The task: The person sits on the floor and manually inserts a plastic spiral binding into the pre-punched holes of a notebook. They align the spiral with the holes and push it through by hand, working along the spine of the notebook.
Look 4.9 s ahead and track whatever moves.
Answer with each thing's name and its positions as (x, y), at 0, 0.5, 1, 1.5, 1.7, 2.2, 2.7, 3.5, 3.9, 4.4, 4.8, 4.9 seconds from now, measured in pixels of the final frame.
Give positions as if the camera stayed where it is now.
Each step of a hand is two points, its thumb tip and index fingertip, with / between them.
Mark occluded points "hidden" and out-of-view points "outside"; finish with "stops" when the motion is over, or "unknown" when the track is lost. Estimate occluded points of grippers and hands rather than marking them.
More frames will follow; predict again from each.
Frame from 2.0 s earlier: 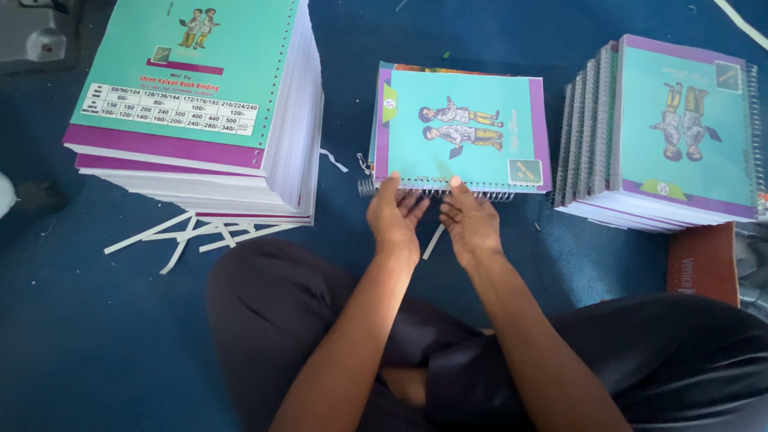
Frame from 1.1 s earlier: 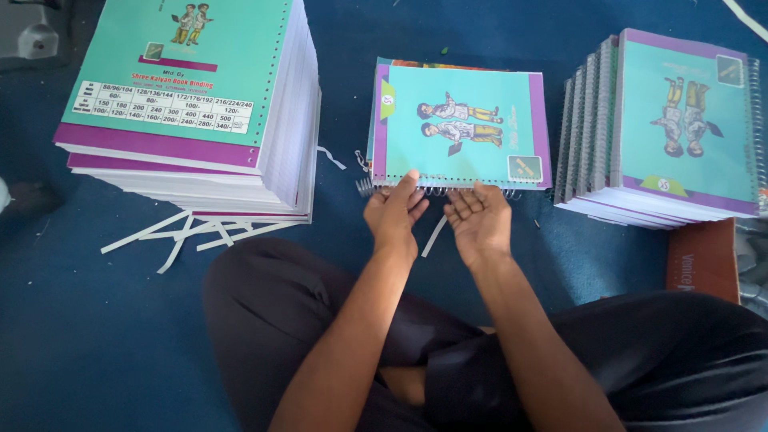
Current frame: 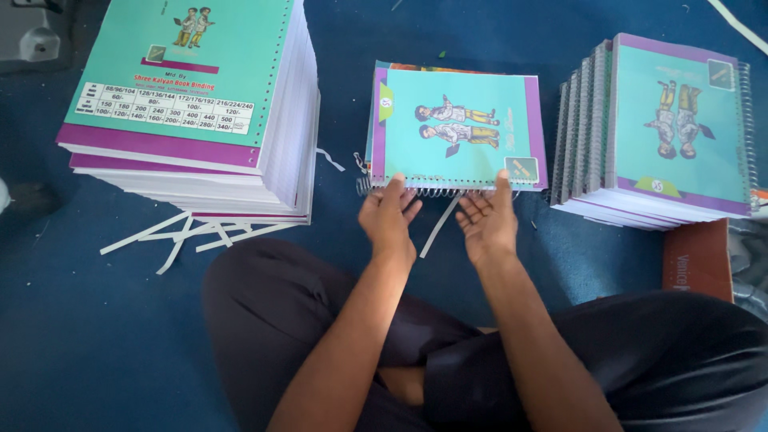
left hand: (398, 175)/(397, 183) (396, 171)/(395, 188) (395, 176)/(392, 185) (398, 177)/(396, 184) (395, 172)/(397, 187) (422, 177)/(413, 184) (399, 178)/(398, 183) (395, 170)/(390, 189) (400, 176)/(398, 185) (389, 177)/(394, 178) (388, 167)/(395, 185) (392, 169)/(397, 183)
right hand: (506, 173)/(478, 186) (525, 178)/(497, 190) (528, 179)/(503, 182) (517, 175)/(483, 180) (463, 181)/(460, 179) (446, 191)/(442, 180) (466, 179)/(455, 188) (495, 181)/(483, 182) (505, 175)/(485, 187) (510, 177)/(494, 187) (526, 190)/(503, 189) (527, 187)/(504, 191)

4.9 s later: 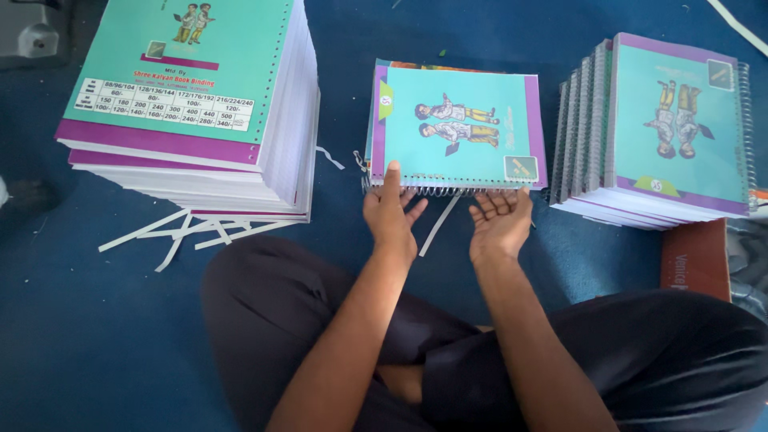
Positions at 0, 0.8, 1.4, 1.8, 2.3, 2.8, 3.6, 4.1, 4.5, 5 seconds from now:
left hand: (393, 168)/(397, 183) (395, 168)/(396, 187) (422, 173)/(419, 189) (402, 180)/(403, 181) (389, 178)/(393, 177) (388, 170)/(391, 181) (406, 172)/(401, 185) (406, 179)/(403, 176) (404, 172)/(400, 187) (402, 174)/(396, 186)
right hand: (527, 187)/(504, 191) (449, 193)/(457, 178) (448, 186)/(448, 178) (460, 173)/(448, 186) (470, 176)/(464, 186) (476, 181)/(472, 182) (527, 180)/(507, 181) (529, 167)/(498, 186) (529, 181)/(509, 181) (497, 174)/(478, 175)

